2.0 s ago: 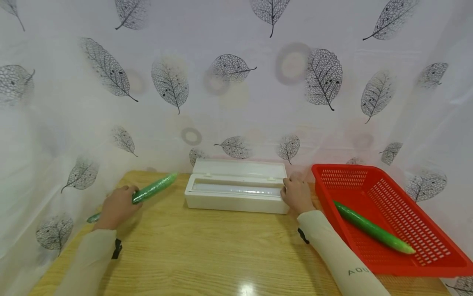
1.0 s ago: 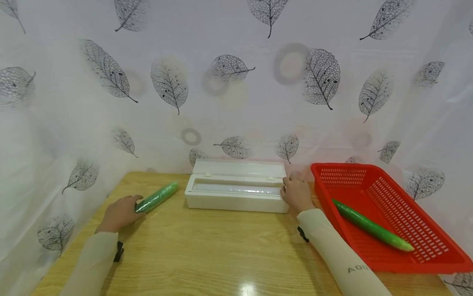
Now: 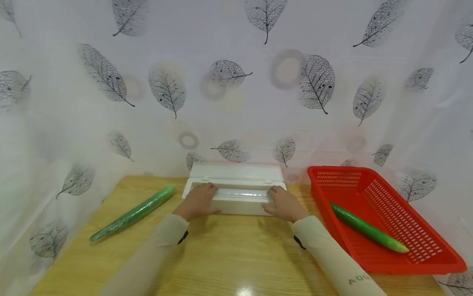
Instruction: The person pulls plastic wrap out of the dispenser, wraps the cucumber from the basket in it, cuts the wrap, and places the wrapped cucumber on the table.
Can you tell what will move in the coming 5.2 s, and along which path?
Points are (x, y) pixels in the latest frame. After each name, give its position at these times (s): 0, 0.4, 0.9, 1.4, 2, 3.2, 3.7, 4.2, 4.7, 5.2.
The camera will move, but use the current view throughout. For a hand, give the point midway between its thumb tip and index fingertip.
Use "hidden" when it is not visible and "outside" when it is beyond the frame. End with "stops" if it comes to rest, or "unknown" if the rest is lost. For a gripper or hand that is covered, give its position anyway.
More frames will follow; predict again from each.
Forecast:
clear plastic wrap sheet: hidden hidden hidden (240, 189) (241, 187) (241, 183) (241, 181) (241, 178) (241, 175) (241, 174)
left hand: (219, 200) (220, 198) (221, 193) (211, 189) (209, 185) (206, 177) (206, 173) (204, 168) (203, 163) (203, 159)
right hand: (266, 201) (265, 200) (263, 195) (269, 192) (272, 189) (274, 179) (276, 175) (278, 170) (279, 165) (281, 161)

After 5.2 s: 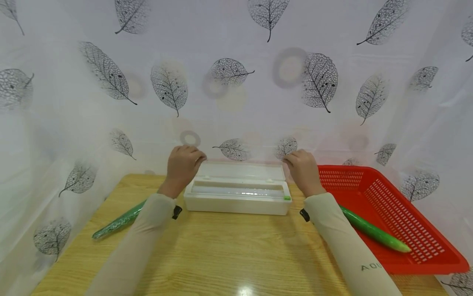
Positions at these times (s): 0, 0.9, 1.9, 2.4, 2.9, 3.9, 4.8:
clear plastic wrap sheet: (243, 173) (244, 170) (243, 180) (243, 216) (241, 231) (240, 238) (240, 238)
left hand: (205, 157) (203, 151) (197, 172) (194, 242) (199, 260) unknown
right hand: (284, 160) (288, 153) (293, 171) (291, 237) (284, 260) (285, 238) (360, 217)

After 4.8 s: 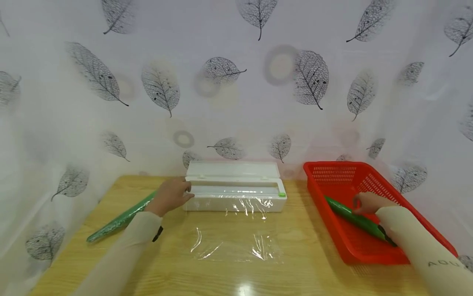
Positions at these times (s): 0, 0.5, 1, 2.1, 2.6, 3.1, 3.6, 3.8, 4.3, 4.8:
green cucumber with pale tip: (362, 222) (360, 221) (360, 186) (233, 227) (230, 231) (230, 235) stops
left hand: (190, 195) (190, 198) (190, 197) (190, 197) (190, 197) (208, 202) (222, 234) (221, 238) (222, 238) (225, 238)
right hand: (354, 211) (349, 213) (356, 186) (237, 231) (229, 235) (229, 237) (231, 236) (244, 224) (276, 255) (280, 255)

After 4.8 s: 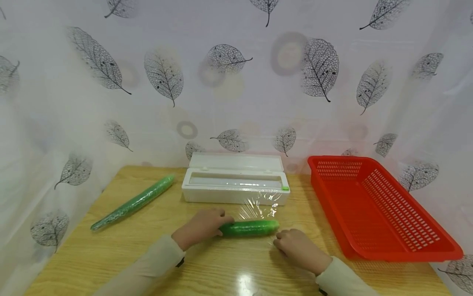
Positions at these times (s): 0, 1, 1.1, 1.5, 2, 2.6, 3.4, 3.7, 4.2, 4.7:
clear plastic wrap sheet: (241, 221) (241, 219) (241, 219) (242, 218) (241, 216) (242, 214) stops
right hand: (281, 249) (283, 243) (284, 244) (281, 234) (278, 228) (276, 224) (278, 217) (275, 221) (279, 223) (278, 215)

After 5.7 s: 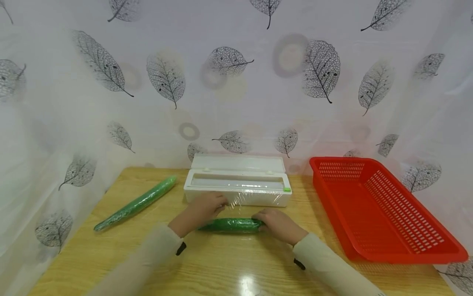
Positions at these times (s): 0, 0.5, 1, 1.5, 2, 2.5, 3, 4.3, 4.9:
green cucumber with pale tip: (236, 225) (238, 224) (238, 223) (237, 222) (238, 222) (239, 219) (238, 218) (237, 213) (237, 211)
clear plastic wrap sheet: (241, 212) (241, 212) (242, 211) (241, 210) (242, 209) (243, 207) (242, 206) (240, 203) (240, 201)
left hand: (227, 210) (231, 223) (231, 226) (232, 222) (235, 222) (235, 220) (233, 218) (230, 214) (228, 214)
right hand: (255, 225) (254, 223) (254, 221) (252, 224) (252, 218) (252, 218) (253, 220) (259, 217) (259, 215)

